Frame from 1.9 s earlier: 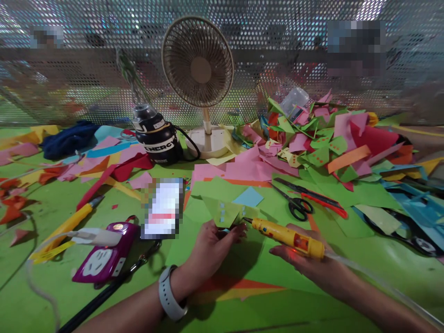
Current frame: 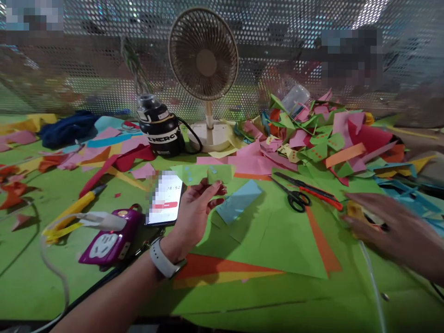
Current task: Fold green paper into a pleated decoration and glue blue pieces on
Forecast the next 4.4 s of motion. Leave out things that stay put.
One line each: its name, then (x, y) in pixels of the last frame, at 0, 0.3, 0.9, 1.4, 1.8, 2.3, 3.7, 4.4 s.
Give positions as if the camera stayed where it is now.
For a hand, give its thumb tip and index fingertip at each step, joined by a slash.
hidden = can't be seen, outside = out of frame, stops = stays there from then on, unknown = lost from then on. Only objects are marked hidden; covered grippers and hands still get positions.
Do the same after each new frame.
yellow hot glue gun: (361, 217) (368, 229) stops
green pleated paper decoration with blue dots: (207, 175) (206, 175) (203, 174) (205, 174) (221, 187) (225, 194) (233, 198) (235, 197)
left hand: (223, 184)/(215, 183) (222, 182)/(214, 183) (220, 181)/(213, 183) (220, 181)/(212, 183) (238, 198)/(230, 200) (243, 206)/(240, 209) (249, 210)/(243, 216) (249, 207)/(247, 214)
right hand: (346, 216)/(341, 198) (244, 222)/(242, 192) (225, 240)/(220, 207) (224, 222)/(220, 205) (275, 182)/(250, 185) (247, 222)/(235, 194) (253, 201)/(246, 187) (254, 200)/(247, 186)

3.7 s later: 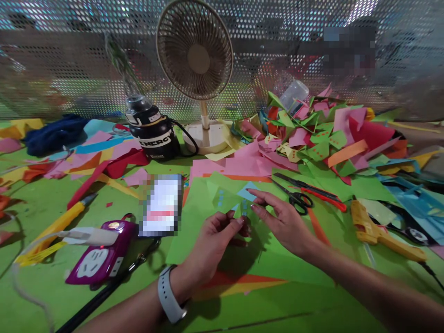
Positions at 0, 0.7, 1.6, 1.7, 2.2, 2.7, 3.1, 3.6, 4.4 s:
green pleated paper decoration with blue dots: (232, 204) (234, 203) (234, 206) (234, 206) (233, 208) (233, 207) (238, 213) (233, 208) (229, 216)
left hand: (249, 219)/(243, 223) (250, 216)/(248, 222) (248, 217)/(249, 227) (248, 217)/(249, 227) (249, 219)/(249, 230) (251, 219)/(251, 230) (256, 225)/(256, 233) (247, 217)/(245, 220) (247, 216)/(242, 208)
right hand: (253, 208)/(245, 191) (254, 206)/(246, 190) (254, 209)/(245, 193) (253, 209)/(245, 192) (253, 211)/(244, 193) (253, 210)/(244, 193) (248, 218)/(243, 192) (255, 204)/(249, 191) (366, 162)/(348, 189)

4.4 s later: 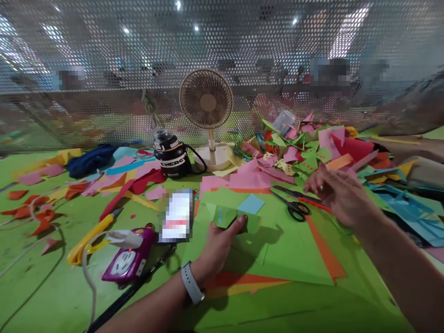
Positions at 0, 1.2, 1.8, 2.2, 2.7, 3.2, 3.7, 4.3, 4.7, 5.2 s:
green pleated paper decoration with blue dots: (234, 218) (270, 171) (257, 150) hidden hidden hidden hidden hidden hidden hidden
green paper sheet: (253, 240) (253, 240) (253, 240) (253, 240) (253, 240) (253, 240) (255, 231) (253, 232) (256, 226) (261, 225)
left hand: (248, 217)/(245, 213) (254, 224)/(252, 231) (257, 229)/(255, 241) (249, 220)/(253, 232) (239, 210)/(243, 229) (239, 206)/(239, 204) (255, 306)/(258, 242) (250, 288)/(252, 233) (247, 276)/(250, 228) (256, 245)/(248, 213)
right hand: (322, 168)/(320, 189) (278, 178)/(286, 184) (261, 158)/(269, 163) (259, 159)/(257, 155) (279, 195)/(276, 193) (276, 224)/(269, 219) (271, 287)/(253, 246) (255, 261)/(252, 238) (278, 248)/(259, 243) (298, 248)/(282, 253)

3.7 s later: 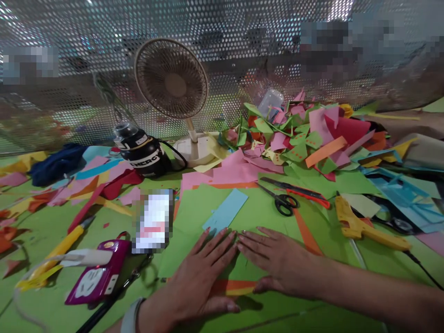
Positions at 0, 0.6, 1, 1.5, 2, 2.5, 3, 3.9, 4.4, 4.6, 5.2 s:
green paper sheet: (234, 237) (233, 236) (236, 229) (239, 227) (247, 235) (237, 229) (236, 217) (233, 224) (232, 210) (231, 225) (223, 244)
left hand: (236, 313)/(241, 245) (232, 294)/(234, 235) (229, 281)/(233, 229) (238, 248)/(233, 212) (235, 234)/(226, 205) (229, 242)/(221, 244) (210, 246)/(238, 229) (211, 264)/(232, 246) (211, 241)/(228, 224) (206, 264)/(230, 244) (207, 288)/(221, 271)
right hand: (253, 294)/(237, 248) (237, 265)/(236, 238) (262, 250)/(242, 245) (283, 248)/(265, 255) (301, 255)/(285, 267) (284, 257)/(265, 265) (277, 223)/(260, 225) (278, 229)/(257, 233) (274, 213)/(252, 213) (278, 229)/(254, 234) (220, 269)/(206, 229)

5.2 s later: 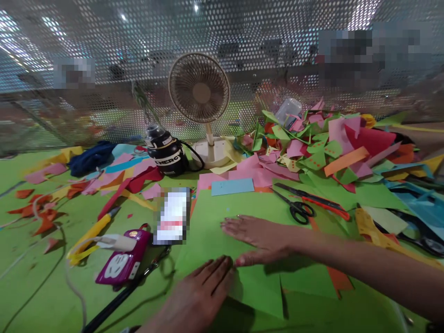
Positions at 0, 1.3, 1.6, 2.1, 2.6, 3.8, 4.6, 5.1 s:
green paper sheet: (236, 245) (242, 233) (241, 226) (241, 225) (246, 225) (245, 222) (244, 219) (244, 218)
left hand: (219, 286)/(234, 272) (227, 266)/(243, 256) (241, 254)/(240, 261) (235, 238)/(226, 254) (237, 245)/(240, 224) (248, 281)/(254, 241) stops
right hand: (236, 268)/(221, 228) (290, 248)/(268, 251) (279, 248)/(273, 250) (272, 276)/(257, 240) (271, 286)/(254, 241) (276, 297)/(258, 245) (273, 290)/(258, 242) (273, 285)/(258, 242)

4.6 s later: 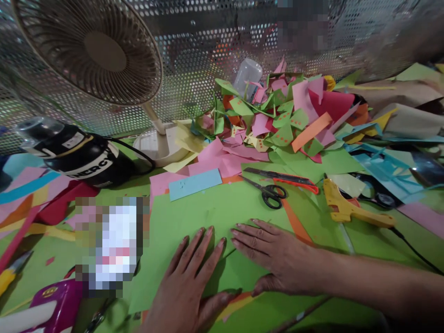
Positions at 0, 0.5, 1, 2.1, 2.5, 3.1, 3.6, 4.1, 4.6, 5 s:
green paper sheet: (212, 224) (212, 222) (213, 222) (213, 231) (211, 232) (211, 240) (207, 239) (213, 246) (226, 257) (210, 233)
left hand: (229, 291)/(226, 243) (226, 291)/(224, 244) (226, 296)/(224, 245) (232, 298)/(226, 241) (233, 322)/(229, 245) outside/(216, 258) outside/(216, 259) outside/(210, 255) (108, 267)/(235, 209) outside/(226, 269)
right hand: (253, 298)/(232, 244) (253, 289)/(232, 244) (253, 291)/(233, 245) (254, 284)/(239, 233) (256, 287)/(238, 235) (267, 279)/(247, 233) (228, 332)/(217, 250) (266, 272)/(258, 220) (234, 248)/(223, 230) (223, 240)/(229, 223)

